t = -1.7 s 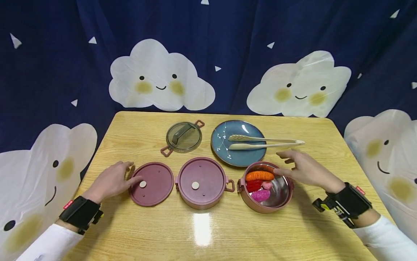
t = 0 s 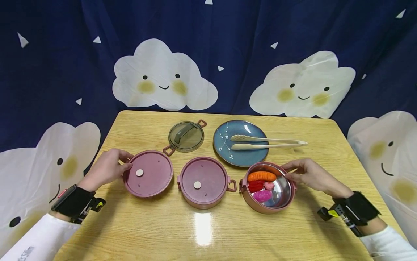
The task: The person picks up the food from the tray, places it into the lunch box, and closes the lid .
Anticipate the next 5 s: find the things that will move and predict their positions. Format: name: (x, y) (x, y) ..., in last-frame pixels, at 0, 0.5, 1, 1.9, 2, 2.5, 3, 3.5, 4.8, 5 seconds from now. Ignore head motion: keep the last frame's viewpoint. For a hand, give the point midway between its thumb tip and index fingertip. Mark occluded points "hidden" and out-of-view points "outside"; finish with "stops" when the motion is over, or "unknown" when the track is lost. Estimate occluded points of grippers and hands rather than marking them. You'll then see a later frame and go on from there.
pink round lid with white valve: (149, 174) (167, 170) (194, 176) (231, 183) (235, 185) (250, 185) (262, 186) (268, 186) stops
left hand: (136, 163) (157, 154) (184, 157) (223, 163) (227, 165) (242, 163) (253, 166) (259, 165) (262, 178) (260, 184)
right hand: (284, 173) (284, 173) (284, 173) (284, 173) (285, 173) (285, 173) (285, 173) (286, 169) (276, 174) (272, 181)

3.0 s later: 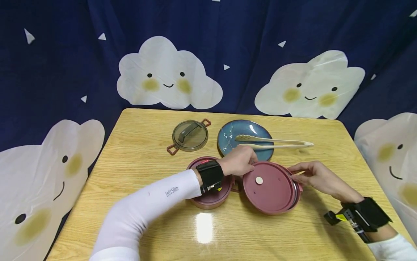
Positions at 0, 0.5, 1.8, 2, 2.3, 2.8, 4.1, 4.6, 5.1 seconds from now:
left hand: (258, 166) (264, 166) (268, 179) (265, 186) (264, 189) (265, 192) (265, 188) (261, 181) (256, 182)
right hand: (290, 174) (292, 171) (282, 175) (278, 182) (274, 189) (273, 191) (274, 190) (288, 178) (293, 183)

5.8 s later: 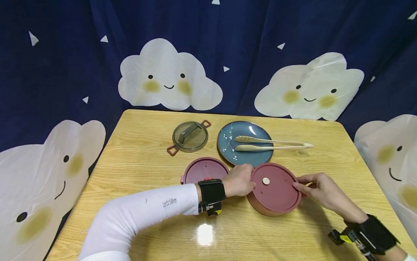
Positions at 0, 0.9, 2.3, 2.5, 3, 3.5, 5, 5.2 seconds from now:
pink round lid with white valve: (275, 188) (277, 175) (224, 165) (219, 166) (207, 172) stops
pink steel-lined lunch box tier with food: (274, 193) (276, 182) (224, 171) (219, 173) (207, 178) stops
left hand: (256, 181) (257, 160) (204, 154) (198, 156) (188, 160) (188, 162) (189, 176) (189, 179)
right hand: (294, 183) (302, 170) (247, 157) (242, 160) (232, 167) (231, 169) (234, 176) (234, 180)

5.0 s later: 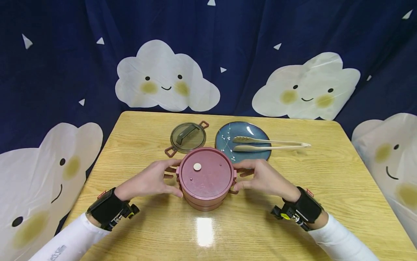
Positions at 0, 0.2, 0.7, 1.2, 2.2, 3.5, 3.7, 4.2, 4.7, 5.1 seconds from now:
left hand: (186, 178) (187, 180) (187, 181) (186, 182) (185, 179) (182, 185) (183, 185) (183, 186) (183, 184) (183, 175)
right hand: (232, 177) (231, 181) (230, 183) (230, 183) (230, 182) (233, 186) (234, 187) (230, 187) (231, 187) (234, 175)

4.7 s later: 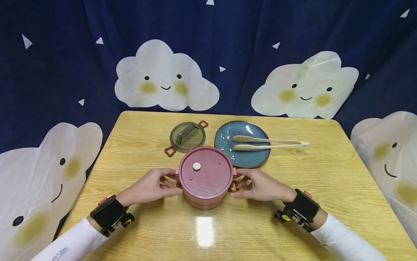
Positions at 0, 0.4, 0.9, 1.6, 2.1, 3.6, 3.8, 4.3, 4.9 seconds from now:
left hand: (183, 183) (183, 174) (187, 176) (187, 176) (187, 177) (176, 169) (172, 168) (178, 172) (181, 174)
right hand: (231, 186) (234, 174) (229, 176) (229, 178) (229, 179) (237, 172) stops

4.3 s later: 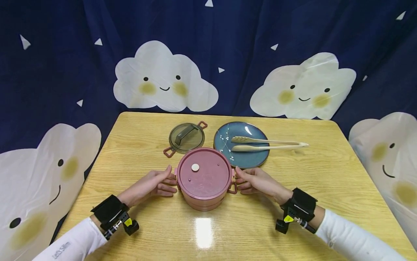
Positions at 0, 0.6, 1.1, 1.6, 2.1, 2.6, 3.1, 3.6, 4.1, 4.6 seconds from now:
left hand: (177, 173) (181, 175) (181, 175) (182, 174) (181, 174) (178, 159) (177, 145) (184, 134) (190, 134) (191, 132)

